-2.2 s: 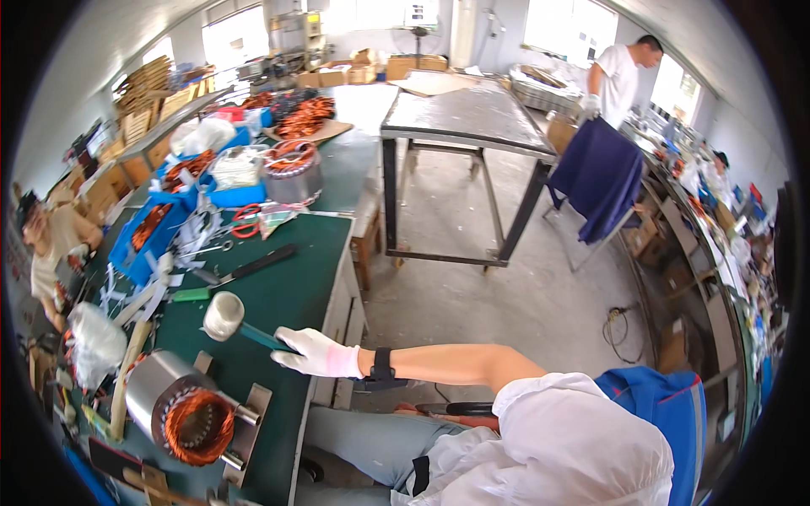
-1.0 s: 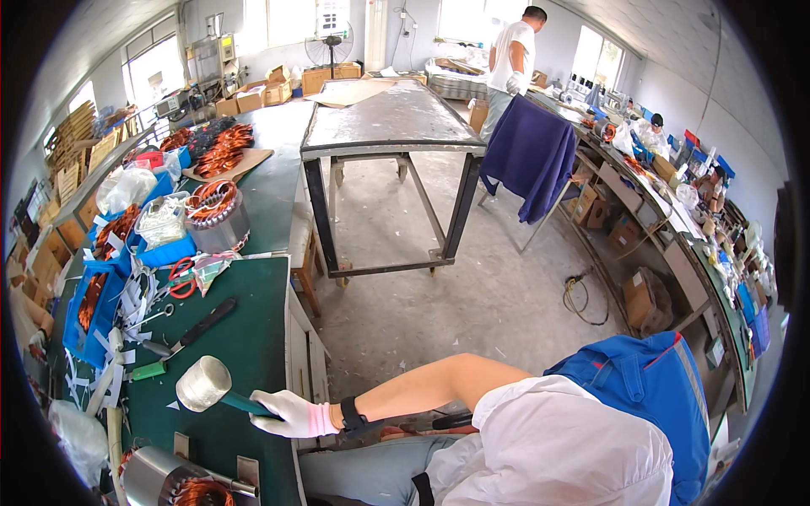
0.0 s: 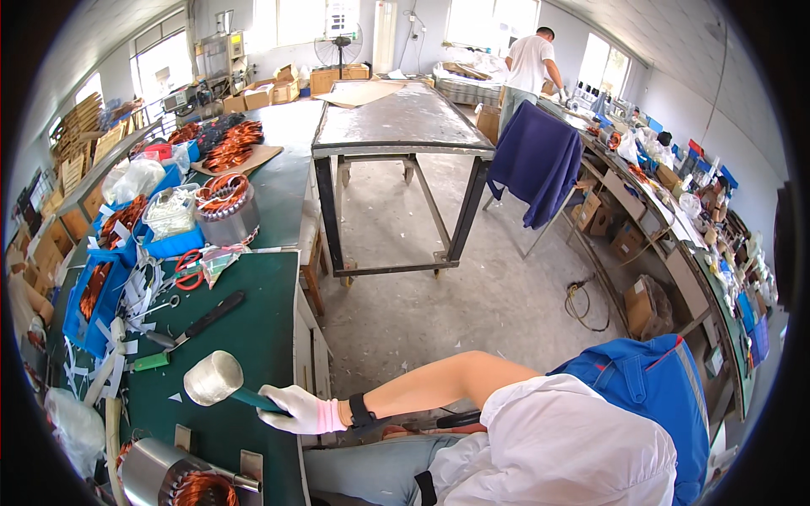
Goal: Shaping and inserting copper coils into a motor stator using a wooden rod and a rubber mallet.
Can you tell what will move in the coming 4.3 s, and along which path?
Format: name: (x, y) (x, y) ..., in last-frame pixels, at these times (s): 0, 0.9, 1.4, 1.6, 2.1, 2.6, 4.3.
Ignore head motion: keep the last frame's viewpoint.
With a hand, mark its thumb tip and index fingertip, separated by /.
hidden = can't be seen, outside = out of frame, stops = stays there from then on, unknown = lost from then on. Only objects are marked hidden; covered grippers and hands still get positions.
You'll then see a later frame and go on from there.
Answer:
white rubber mallet with green handle: (220, 382) (225, 385) (225, 386) (225, 385) (225, 386) (226, 386) (251, 401)
left hand: outside outside outside outside outside outside outside/(343, 499)
right hand: (263, 418)/(264, 408) (266, 417)/(265, 407) (266, 418)/(264, 406) (266, 418)/(265, 406) (267, 419)/(264, 406) (267, 419)/(266, 407) (275, 364)/(261, 340)

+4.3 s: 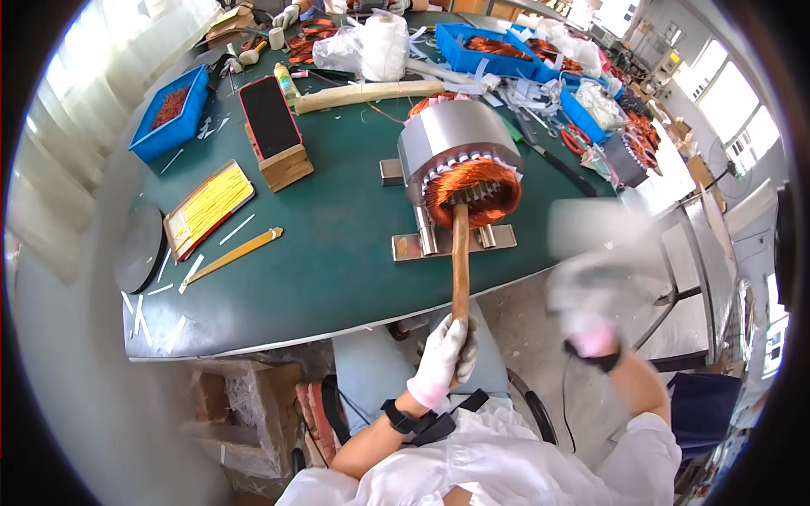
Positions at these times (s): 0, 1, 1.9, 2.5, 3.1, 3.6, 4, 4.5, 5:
white rubber mallet with green handle: (597, 230) (536, 241) (748, 247) (531, 153) stops
wooden rod: (461, 268) (466, 281) (473, 266) (301, 227) (287, 223) stops
steel motor stator with copper coils: (459, 158) (459, 158) (459, 158) (459, 158) (459, 158) (459, 158) (459, 158) (446, 161) (438, 173)
metal roller stand: (445, 228) (445, 228) (445, 228) (445, 228) (445, 228) (445, 228) (445, 228) (445, 228) (412, 243)
left hand: (468, 318)/(481, 328) (459, 334)/(470, 340) (480, 313)/(491, 319) (281, 282)/(268, 261) (473, 220)/(482, 197) (475, 233)/(487, 214) (453, 251)/(477, 220) (420, 297)/(394, 255) (369, 198)/(366, 182)
right hand: (632, 243)/(636, 228) (544, 273)/(552, 263) (693, 241)/(668, 253) (560, 181)/(560, 173) (510, 205)/(509, 190) (502, 217)/(510, 193) (500, 220)/(512, 205) (490, 183)/(481, 164) (472, 249)/(481, 213)

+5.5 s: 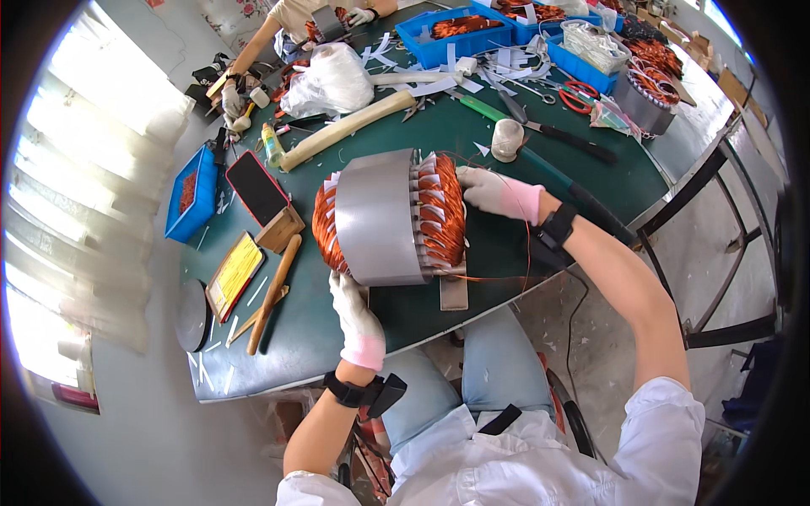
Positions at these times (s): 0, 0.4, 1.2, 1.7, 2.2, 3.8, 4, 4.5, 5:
metal roller stand: (424, 278) (401, 270) stops
left hand: (341, 276)/(342, 258) (323, 221)/(339, 213) (422, 270)/(401, 238) (390, 278)/(384, 252) (377, 289)/(377, 254) (404, 290)/(368, 272) (437, 304)/(423, 283) (443, 320)/(433, 293) (409, 318)/(403, 281)
right hand: (469, 194)/(442, 177) (478, 280)/(472, 238) (448, 339)/(460, 322) (352, 263)/(367, 244) (349, 232)/(363, 222) (450, 269)/(467, 232) (481, 264)/(479, 245) (426, 280)/(416, 264) (454, 268)/(456, 279)

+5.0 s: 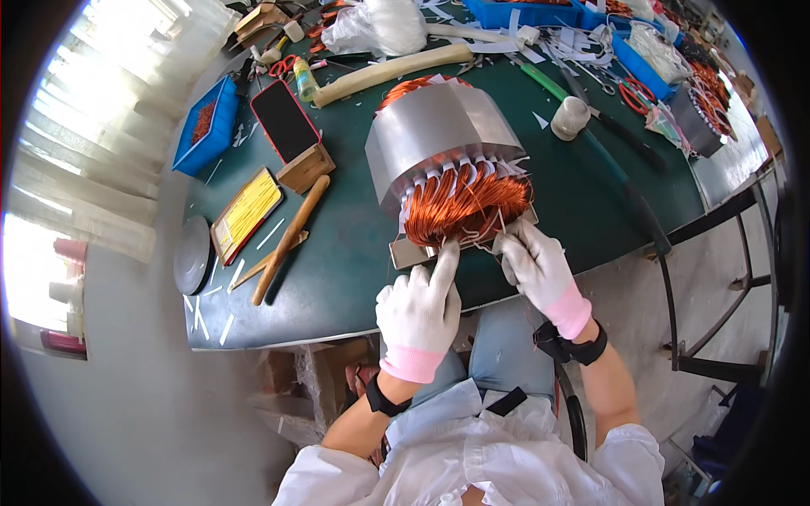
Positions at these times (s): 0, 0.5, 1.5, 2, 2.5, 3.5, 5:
white rubber mallet with green handle: (573, 121) (573, 121) (573, 121) (608, 178) (772, 299) (631, 126) hidden
wooden rod: (290, 238) (290, 238) (290, 238) (307, 286) (535, 260) (521, 265) (485, 270)
left hand: (443, 285)/(446, 244) (471, 275)/(464, 223) (330, 291)/(313, 257) (386, 340)/(388, 325) (522, 295)/(546, 318) (524, 314)/(540, 334) (502, 321)/(511, 329)
right hand: (503, 240)/(502, 252) (512, 227)/(510, 246) (610, 236)/(612, 204) (624, 246)/(625, 240) (732, 243)/(724, 207) (676, 234)/(677, 210) (751, 241)/(734, 236)

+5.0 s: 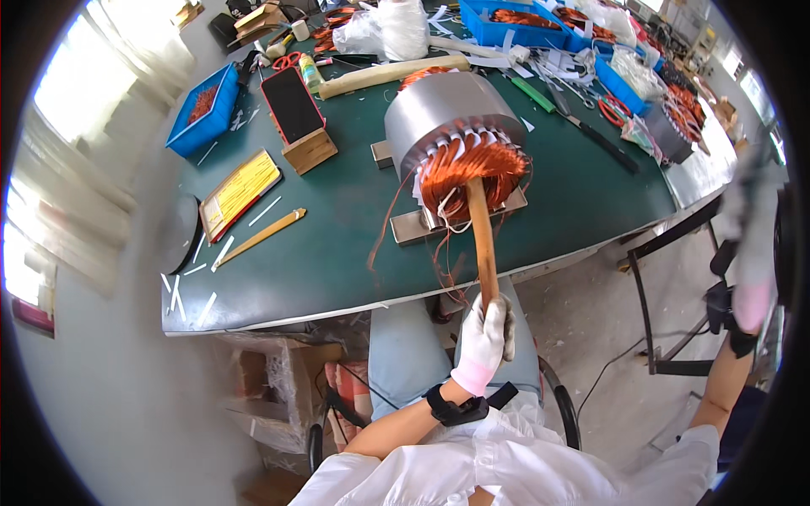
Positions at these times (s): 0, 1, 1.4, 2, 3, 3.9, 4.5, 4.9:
white rubber mallet with green handle: (757, 158) (533, 209) (730, 220) (520, 54) (594, 213) (535, 232) (509, 65) (572, 176)
wooden rod: (483, 247) (528, 254) (509, 246) (378, 120) (485, 252) (487, 255) (413, 107) (476, 205)
steel motor stator with copper coils: (454, 139) (454, 139) (454, 139) (451, 139) (476, 132) (476, 132) (447, 141) (459, 134)
left hand: (498, 300)/(505, 310) (526, 283)/(551, 304) (508, 285)/(531, 307) (436, 187)/(389, 152) (492, 287)/(504, 301) (484, 294)/(502, 315) (424, 187)/(379, 136) (472, 252)/(469, 202)
right hand: (723, 204)/(708, 204) (615, 249)/(616, 232) (648, 250)/(637, 249) (536, 150)/(523, 141) (620, 276)/(618, 267) (580, 280)/(583, 262) (531, 155)/(523, 144) (564, 246)/(555, 248)

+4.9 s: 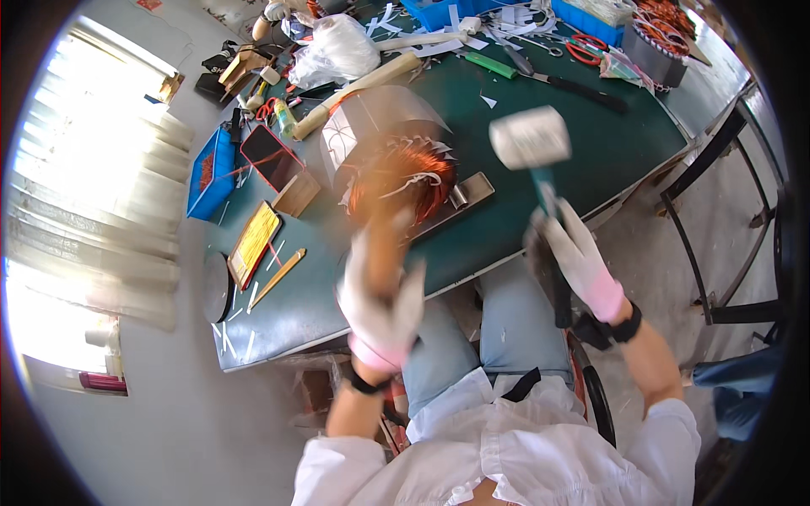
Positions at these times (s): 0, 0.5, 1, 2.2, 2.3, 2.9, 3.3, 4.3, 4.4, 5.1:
white rubber mallet with green handle: (532, 144) (762, 193) (556, 144) (561, 177) (546, 136) (536, 213) (546, 215) hidden hidden (486, 188)
wooden rod: (383, 234) (429, 259) (459, 243) (356, 286) (317, 249) (410, 94) (474, 196) (453, 242) (454, 248) (489, 258)
steel motor stator with copper coils: (386, 154) (386, 154) (386, 154) (386, 154) (386, 154) (379, 152) (377, 149) (354, 164) stops
left hand: (412, 270)/(384, 229) (439, 293)/(460, 299) (474, 276)/(495, 285) (417, 308)/(385, 293) (398, 274)/(354, 257) (374, 181)/(355, 135) (444, 257)/(434, 245) (468, 281)/(490, 295) (469, 280)/(490, 294) (487, 286)/(521, 303)
right hand: (540, 226)/(532, 229) (636, 207)/(613, 214) (546, 239)/(548, 227) (573, 235)/(570, 229) (562, 208)/(553, 196) (551, 267)/(539, 274) (559, 266)/(557, 271) (704, 117)/(658, 102) (564, 244)/(549, 228) (557, 210)/(574, 181)

